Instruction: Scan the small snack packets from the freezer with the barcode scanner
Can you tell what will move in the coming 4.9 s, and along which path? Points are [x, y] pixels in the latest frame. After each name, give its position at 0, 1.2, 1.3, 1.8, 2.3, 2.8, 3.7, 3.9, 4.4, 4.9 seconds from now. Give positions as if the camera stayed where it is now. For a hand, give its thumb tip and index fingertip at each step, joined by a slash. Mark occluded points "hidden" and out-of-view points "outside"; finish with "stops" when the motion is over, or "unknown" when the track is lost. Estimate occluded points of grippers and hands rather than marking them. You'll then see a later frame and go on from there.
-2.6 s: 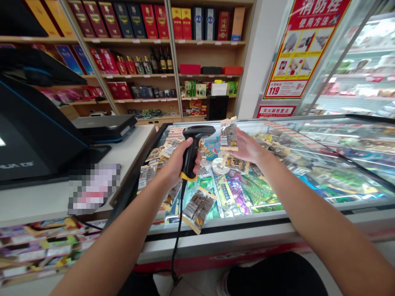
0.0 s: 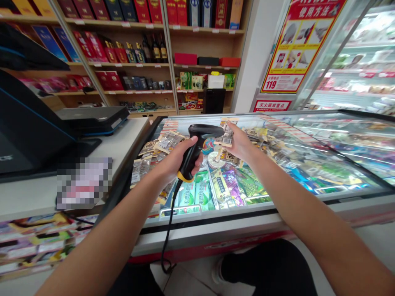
black and yellow barcode scanner: [194, 150] [175, 136] [175, 136] [184, 143] [195, 152] [182, 141] [192, 149] [195, 152] [191, 150] [172, 135]
small brown snack packet: hidden [186, 164] [189, 165] [218, 135] [226, 135] [228, 149] [221, 142] [226, 135] [226, 131] hidden
left hand: [200, 135]/[201, 150] [177, 120]/[186, 132] [176, 121]/[185, 132] [190, 128]/[194, 142] [202, 138]/[204, 156] [186, 123]/[194, 137] [198, 133]/[198, 148] [203, 136]/[204, 152] [197, 132]/[200, 147] [171, 119]/[183, 130]
right hand: [223, 122]/[219, 127] [185, 172]/[181, 159] [188, 173]/[184, 160] [224, 118]/[205, 135] [233, 114]/[212, 126] [219, 160]/[227, 153] [216, 130]/[212, 131] [225, 120]/[214, 126] [221, 121]/[214, 126] [188, 177]/[178, 163]

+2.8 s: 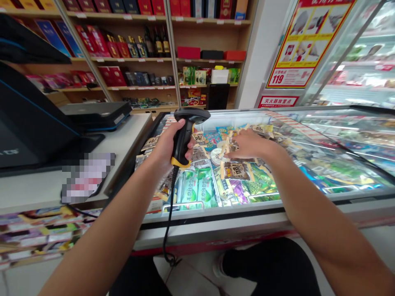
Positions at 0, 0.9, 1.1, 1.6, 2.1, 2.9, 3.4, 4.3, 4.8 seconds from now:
black and yellow barcode scanner: [184, 136] [194, 144] [198, 148] [193, 145] [174, 129] [175, 132] [189, 141] [185, 137] [167, 125]
small brown snack packet: [232, 146] [224, 138] [230, 131] [230, 126] hidden hidden hidden hidden hidden
small brown snack packet: hidden hidden hidden hidden [189, 163] [196, 158] [225, 132] [231, 143] hidden
left hand: [188, 117]/[197, 131] [201, 127]/[201, 143] [206, 131]/[207, 148] [200, 126]/[202, 142] [172, 113]/[185, 124] [178, 113]/[186, 127] [195, 126]/[198, 140] [190, 122]/[193, 135] [167, 103]/[177, 119]
right hand: [222, 156]/[230, 149] [219, 125]/[215, 126] [229, 115]/[217, 121] [225, 115]/[218, 121] [190, 173]/[180, 159] [202, 167]/[193, 147] [230, 112]/[219, 118] [220, 143]/[228, 137] [179, 184]/[170, 165]

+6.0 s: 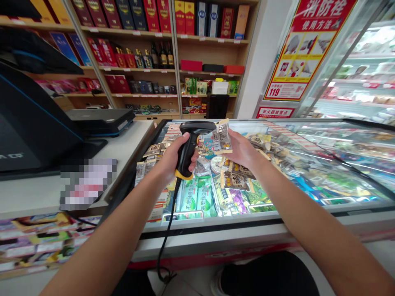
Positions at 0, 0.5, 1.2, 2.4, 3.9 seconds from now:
black and yellow barcode scanner: [189, 148] [185, 146] [176, 141] [186, 148] [183, 143]
small brown snack packet: [222, 136] [238, 139] hidden hidden hidden
small brown snack packet: hidden hidden [194, 148] [223, 133] hidden
left hand: [194, 132]/[199, 146] [188, 130]/[194, 142] [174, 126]/[184, 136] [188, 134]/[192, 146] [183, 123]/[194, 137]
right hand: [225, 129]/[213, 135] [230, 145]/[227, 137] [193, 150]/[190, 144] [217, 115]/[210, 126] [206, 156]/[204, 146]

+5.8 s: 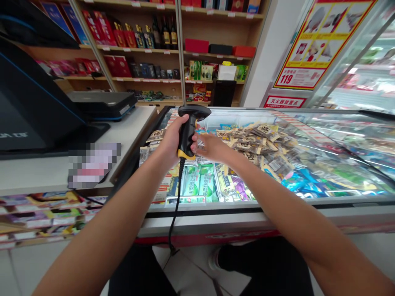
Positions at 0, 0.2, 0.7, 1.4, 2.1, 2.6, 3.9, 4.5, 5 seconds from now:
black and yellow barcode scanner: [188, 130] [186, 129] [193, 134] [189, 130] [180, 126] [187, 131] [175, 127] [183, 130] [183, 128]
small brown snack packet: hidden [199, 147] [222, 123] [222, 119] [222, 132] hidden hidden hidden hidden
small brown snack packet: hidden hidden hidden hidden hidden hidden hidden [206, 127] [213, 120]
left hand: [190, 112]/[199, 124] [188, 111]/[197, 124] [193, 118]/[200, 131] [191, 113]/[194, 128] [179, 107]/[189, 119] [191, 114]/[196, 128] [177, 112]/[182, 123] [183, 117]/[191, 127] [180, 114]/[189, 125]
right hand: [196, 150]/[195, 142] [191, 159]/[194, 146] [211, 127]/[215, 127] [218, 127]/[225, 111] [184, 156]/[184, 145] [207, 130]/[209, 129] [192, 141]/[187, 135] [209, 114]/[206, 120] [216, 110]/[213, 113]

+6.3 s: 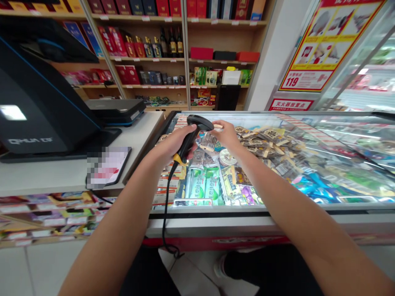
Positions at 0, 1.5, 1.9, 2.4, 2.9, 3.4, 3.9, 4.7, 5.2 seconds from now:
black and yellow barcode scanner: [190, 137] [156, 115] [160, 119] [178, 132] [181, 137] [166, 125] [167, 127] [177, 133] [167, 126]
small brown snack packet: hidden [158, 165] [172, 167] [204, 136] [211, 135] hidden hidden hidden hidden
small brown snack packet: hidden hidden hidden hidden hidden hidden [181, 155] [208, 129] [214, 134]
left hand: [197, 127]/[198, 139] [154, 96]/[171, 108] [158, 96]/[171, 112] [184, 119]/[187, 132] [189, 123]/[190, 138] [169, 108]/[174, 121] [168, 111]/[175, 121] [179, 119]/[186, 132] [170, 112]/[174, 124]
right hand: [209, 130]/[210, 126] [168, 174]/[163, 160] [171, 179]/[173, 164] [204, 146]/[203, 130] [209, 144]/[209, 129] [187, 158]/[184, 145] [181, 157]/[188, 160] [205, 132]/[208, 133] [218, 141]/[219, 139]

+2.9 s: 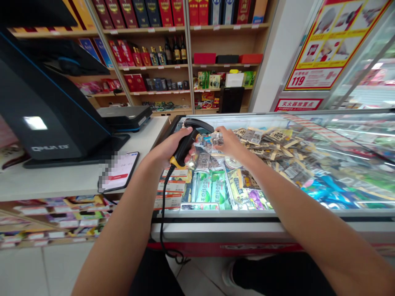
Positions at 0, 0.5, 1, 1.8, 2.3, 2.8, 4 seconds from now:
black and yellow barcode scanner: [187, 141] [173, 130] [173, 132] [183, 137] [174, 131] [164, 129] [187, 142]
small brown snack packet: hidden hidden [187, 158] [213, 132] [219, 137] hidden hidden
small brown snack packet: hidden hidden hidden hidden hidden [185, 141] [224, 128]
left hand: [194, 127]/[195, 142] [174, 114]/[180, 126] [174, 116]/[181, 126] [185, 123]/[192, 136] [176, 117]/[180, 129] [163, 114]/[170, 124] [195, 133]/[197, 145]
right hand: [214, 147]/[214, 132] [193, 161]/[189, 149] [186, 161]/[194, 163] [210, 135]/[213, 136] [224, 144]/[225, 142] [190, 154]/[192, 148] [221, 123]/[220, 127]

